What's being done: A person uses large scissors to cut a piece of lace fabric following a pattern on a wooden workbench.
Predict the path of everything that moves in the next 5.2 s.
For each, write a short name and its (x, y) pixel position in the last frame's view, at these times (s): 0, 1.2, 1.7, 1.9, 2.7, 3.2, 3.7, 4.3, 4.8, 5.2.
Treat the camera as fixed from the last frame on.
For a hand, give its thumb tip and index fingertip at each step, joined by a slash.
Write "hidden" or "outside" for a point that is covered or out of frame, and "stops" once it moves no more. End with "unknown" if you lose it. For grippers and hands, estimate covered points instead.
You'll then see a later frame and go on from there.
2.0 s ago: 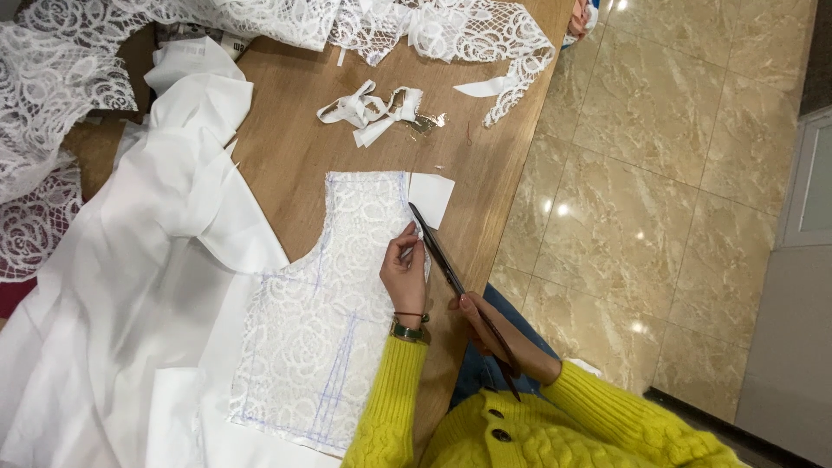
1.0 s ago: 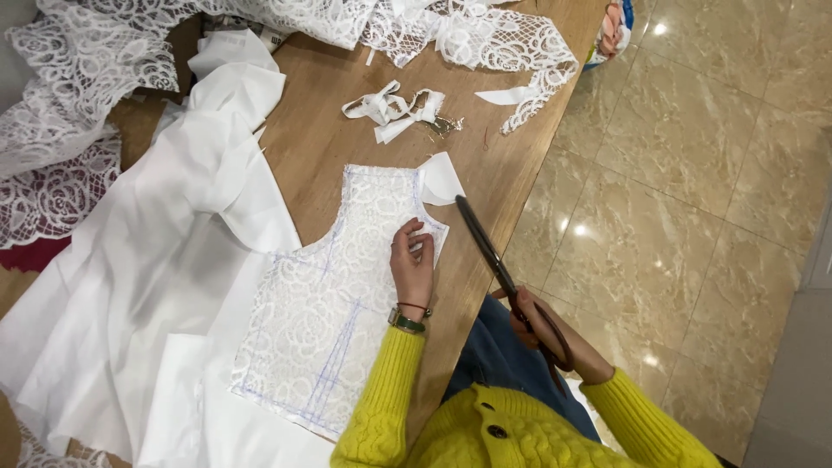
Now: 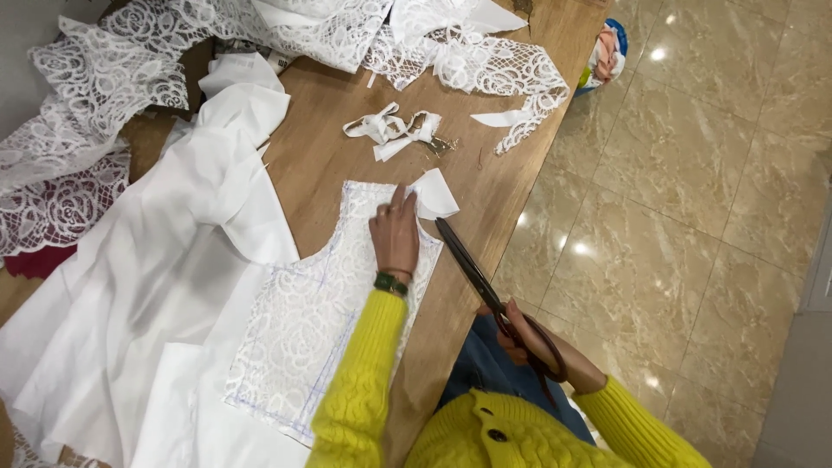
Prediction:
large tailor's scissors: (495, 304) (473, 299) (470, 299) (468, 300) (468, 299) (486, 287) (498, 276) (503, 196) (516, 195) (517, 197)
white lace bodice piece with blue markings: (331, 313) (329, 313) (329, 313) (329, 315) (330, 314) (327, 316) (346, 322) stops
small curved white fabric offcut: (434, 195) (434, 195) (434, 195) (434, 195) (434, 195) (439, 185) (457, 163) stops
left hand: (406, 218)/(413, 197) (410, 206)/(394, 201) (409, 211)/(393, 209) (410, 211)/(396, 210) (408, 214)/(398, 215) (408, 210)/(396, 190) (430, 238)/(409, 207) (418, 214)/(413, 216) (418, 211)/(414, 214) (410, 219)/(415, 216)
right hand: (504, 297)/(477, 313) (484, 281)/(462, 324) (473, 304)/(459, 307) (473, 300)/(454, 312) (482, 298)/(458, 302) (500, 280)/(470, 287) (515, 280)/(490, 296) (511, 215)/(500, 200) (536, 206)/(513, 198) (538, 206)/(514, 203)

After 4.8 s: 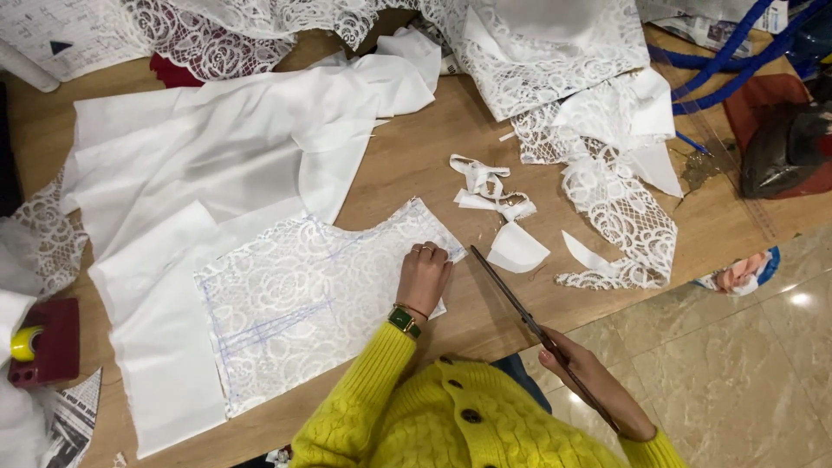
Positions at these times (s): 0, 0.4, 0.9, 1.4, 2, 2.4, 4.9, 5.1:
large tailor's scissors: (532, 325) (530, 328) (524, 323) (516, 317) (518, 297) (519, 323) hidden (505, 337)
left hand: (448, 262)/(443, 262) (437, 262)/(443, 263) (443, 257)/(446, 259) (446, 264)/(446, 264) (431, 272)/(441, 260) (438, 278)/(436, 269) (432, 309)/(430, 302) (434, 309)/(431, 301)
right hand: (537, 351)/(528, 324) (539, 354)/(526, 329) (529, 343)/(515, 316) (510, 318)/(497, 307) (525, 313)/(507, 306) (521, 344)/(505, 327) unknown

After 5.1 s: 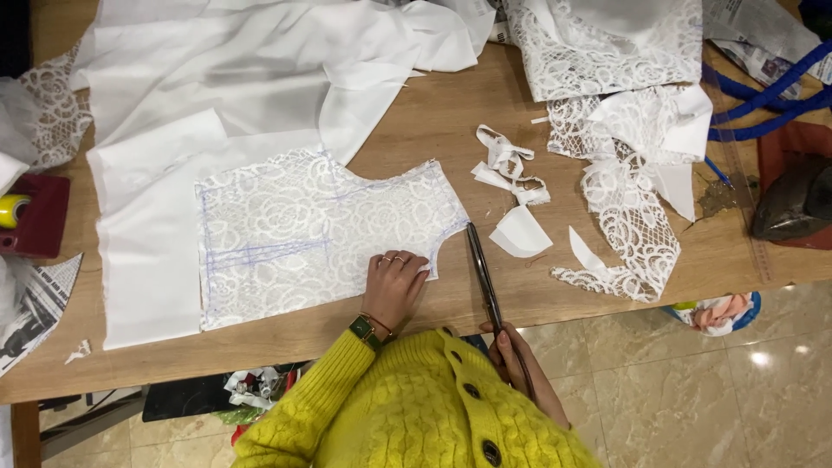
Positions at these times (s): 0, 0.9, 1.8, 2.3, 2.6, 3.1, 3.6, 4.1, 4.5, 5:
large tailor's scissors: (494, 311) (493, 310) (475, 308) (527, 276) (542, 255) (578, 225) (554, 176) (548, 207) (531, 229) (499, 244)
left hand: (428, 272)/(426, 264) (415, 279)/(424, 276) (425, 293)/(428, 271) (448, 275)/(431, 249) (470, 253)/(440, 229) (477, 252)/(451, 229) (478, 250)/(452, 226) (467, 229)/(448, 209) (464, 198)/(440, 173) (456, 199)/(441, 181)
right hand: (494, 403)/(470, 388) (497, 333)/(476, 328) (476, 323)/(457, 311) (535, 288)/(513, 295) (561, 261)/(527, 261) (611, 223)/(577, 245) (574, 135)/(557, 198) (579, 177)/(540, 224) (564, 216)/(517, 244) (522, 238)/(481, 250)

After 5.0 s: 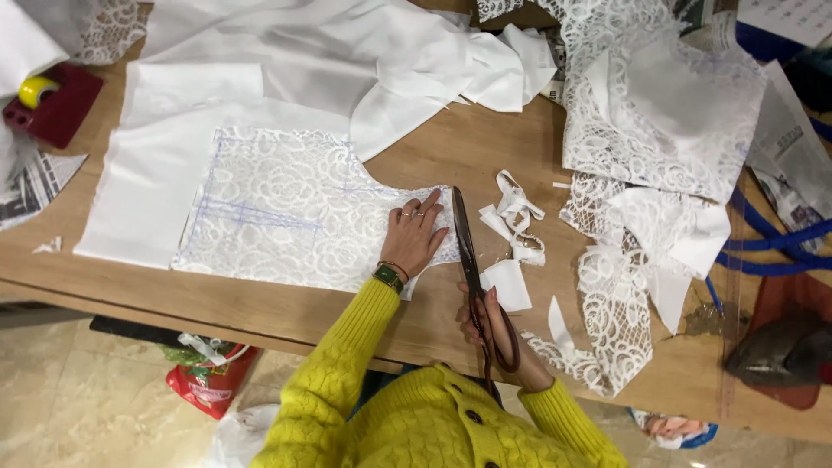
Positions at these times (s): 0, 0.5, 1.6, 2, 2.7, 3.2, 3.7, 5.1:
large tailor's scissors: (474, 286) (454, 276) (523, 301) (546, 280) (553, 261) (553, 258) (546, 248) (552, 255)
left hand: (449, 229)/(441, 207) (443, 227)/(439, 208) (441, 242)/(440, 227) (437, 287)/(428, 267) (418, 308)/(404, 291) (409, 300)/(409, 289) (409, 300)/(408, 287) (429, 276)/(427, 267)
right hand: (498, 288)/(457, 286) (457, 284)/(440, 281) (540, 293)/(513, 328) (567, 278)/(550, 294) (582, 260)/(574, 291) (579, 259)/(569, 281) (578, 255)/(545, 245) (582, 257)/(559, 262)

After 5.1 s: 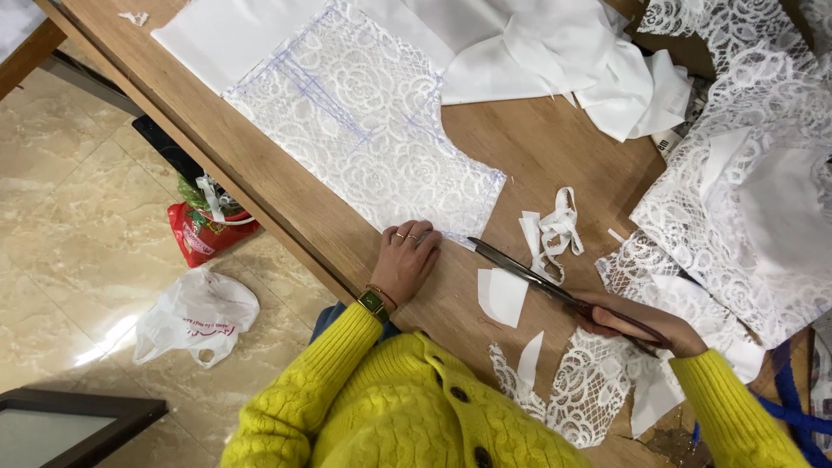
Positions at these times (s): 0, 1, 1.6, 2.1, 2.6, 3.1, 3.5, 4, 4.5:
large tailor's scissors: (563, 296) (568, 322) (561, 330) (562, 335) (558, 331) (555, 298) (562, 291) (561, 292) (569, 299)
left hand: (436, 247)/(439, 238) (456, 238)/(456, 246) (463, 248)/(462, 244) (462, 252)/(462, 242) (460, 246)/(461, 239) (458, 235)/(460, 233) (456, 234)/(457, 232) (466, 245)/(465, 242) (447, 245)/(450, 234)
right hand: (591, 314)/(565, 308) (610, 338)/(558, 340) (600, 342)/(548, 355) (599, 339)/(559, 372) (596, 331)/(564, 384) (615, 292)/(555, 331) (628, 282)/(555, 332) (628, 289)/(557, 334) (633, 299)/(549, 312)

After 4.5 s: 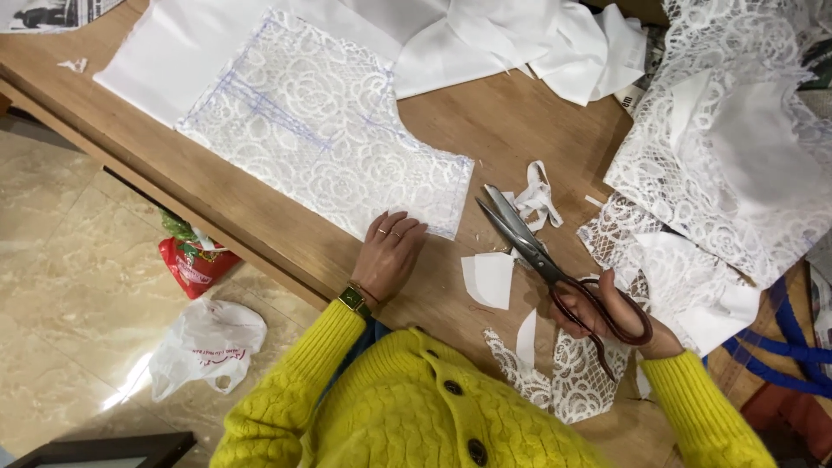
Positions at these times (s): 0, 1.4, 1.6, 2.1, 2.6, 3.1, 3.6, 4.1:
large tailor's scissors: (551, 274) (544, 268) (543, 264) (545, 263) (547, 261) (551, 258) (544, 257) (543, 258)
left hand: (422, 241)/(423, 228) (408, 270)/(411, 249) (410, 274)/(410, 251) (411, 276)/(409, 248) (415, 278)/(413, 259) (445, 282)/(446, 250) (450, 280)/(447, 246) (438, 259)/(438, 254)
right hand: (612, 265)/(535, 290) (567, 277)/(538, 276) (562, 279)/(536, 263) (557, 285)/(537, 254) (560, 282)/(540, 254) (573, 279)/(547, 256) (572, 275)/(547, 255) (570, 272)/(545, 257)

